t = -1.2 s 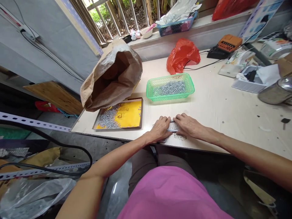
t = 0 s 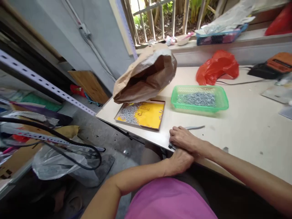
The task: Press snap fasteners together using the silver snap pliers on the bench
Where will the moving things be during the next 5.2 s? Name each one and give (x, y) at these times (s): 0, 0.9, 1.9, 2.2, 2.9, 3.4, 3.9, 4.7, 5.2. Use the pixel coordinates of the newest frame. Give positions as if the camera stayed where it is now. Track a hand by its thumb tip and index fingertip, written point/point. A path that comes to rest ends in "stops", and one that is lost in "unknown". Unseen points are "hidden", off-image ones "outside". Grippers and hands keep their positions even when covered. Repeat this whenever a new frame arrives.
silver snap pliers: (182, 139) (178, 143) (186, 138) (186, 138) (184, 139) (189, 139) (195, 141) (180, 141) (179, 143)
right hand: (174, 141)/(175, 145) (168, 129)/(168, 134) (196, 147)/(193, 147) (195, 147)/(195, 150) (190, 148)/(191, 129) (192, 147)/(192, 134) (196, 143)/(199, 144) (180, 137)/(177, 137) (177, 117)/(176, 117)

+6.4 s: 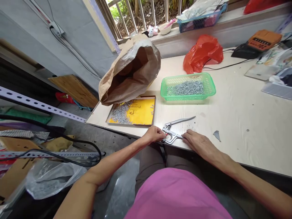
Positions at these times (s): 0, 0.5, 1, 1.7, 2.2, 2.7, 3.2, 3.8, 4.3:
silver snap pliers: (175, 133) (176, 132) (181, 133) (184, 133) (170, 136) (165, 130) (165, 130) (177, 127) (180, 128)
left hand: (167, 136)/(163, 139) (169, 137)/(162, 140) (176, 138)/(178, 129) (182, 137)/(182, 132) (187, 149)/(190, 148) (129, 118)/(128, 120) (128, 116)/(129, 118) (167, 125)/(167, 125) (170, 130)/(167, 131)
right hand: (185, 139)/(184, 141) (183, 139)/(183, 119) (184, 137)/(181, 129) (186, 135)/(187, 134) (173, 127)/(174, 129) (165, 133)/(166, 138) (168, 102)/(168, 103) (184, 132)/(184, 133) (187, 133)/(186, 135)

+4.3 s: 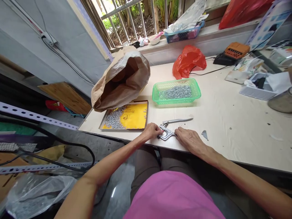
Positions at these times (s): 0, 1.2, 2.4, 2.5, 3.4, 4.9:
silver snap pliers: (171, 131) (171, 132) (177, 134) (177, 134) (164, 137) (167, 136)
left hand: (163, 133)/(161, 134) (166, 139)/(158, 140) (177, 140)/(177, 129) (178, 139)/(176, 132) (188, 155)/(188, 146) (150, 131)/(151, 132)
right hand: (179, 135)/(178, 137) (177, 138)/(176, 133) (181, 139)/(182, 131) (181, 137)/(182, 134) (168, 131)/(168, 132) (178, 142)/(176, 141)

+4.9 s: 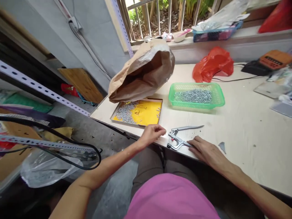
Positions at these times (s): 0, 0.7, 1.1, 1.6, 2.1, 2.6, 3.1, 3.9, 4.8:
silver snap pliers: (181, 139) (182, 138) (183, 138) (184, 138) (189, 139) (192, 139) (181, 137) (180, 141) (180, 141)
left hand: (164, 130)/(164, 131) (173, 141)/(169, 145) (174, 141)/(170, 144) (175, 140)/(169, 145) (186, 146)/(189, 134) (191, 143)/(190, 138) (194, 154)/(199, 149) (155, 125)/(156, 124) unknown
right hand: (191, 147)/(188, 145) (192, 146)/(189, 142) (190, 139)/(192, 124) (193, 145)/(192, 128) (195, 146)/(192, 131) (196, 142)/(196, 143) (200, 131)/(199, 131) (178, 113)/(177, 112) (195, 139)/(193, 137)

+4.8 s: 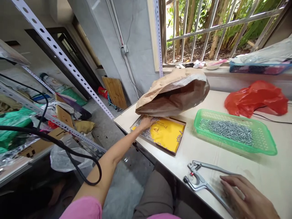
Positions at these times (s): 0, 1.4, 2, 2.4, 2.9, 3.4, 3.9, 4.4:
silver snap pliers: (206, 179) (206, 179) (208, 177) (209, 175) (209, 177) (208, 175) (212, 178) (221, 182)
right hand: (227, 186)/(223, 181) (200, 156)/(196, 155) (229, 202)/(221, 196) (228, 199)/(221, 196) (225, 198)/(222, 186) (219, 193)/(219, 165) (223, 193)/(219, 173) (224, 189)/(227, 183)

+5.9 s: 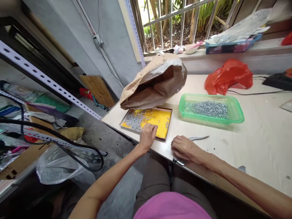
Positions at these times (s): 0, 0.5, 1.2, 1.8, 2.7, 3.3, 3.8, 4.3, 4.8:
silver snap pliers: (186, 152) (186, 152) (190, 151) (191, 150) (202, 154) (201, 157) (189, 152) (187, 154) (187, 154)
left hand: (158, 129)/(158, 130) (155, 125)/(156, 127) (180, 154)/(176, 156) (180, 156)/(175, 157) (197, 160)/(202, 147) (200, 160)/(198, 155) (206, 176)/(208, 172) (201, 199)/(202, 183) (161, 122)/(159, 123)
right hand: (175, 147)/(174, 150) (204, 130)/(202, 126) (202, 160)/(198, 160) (198, 161)/(200, 139) (202, 161)/(202, 144) (204, 160)/(203, 159) (207, 142)/(206, 143) (173, 152)/(173, 156) (210, 111)/(211, 105)

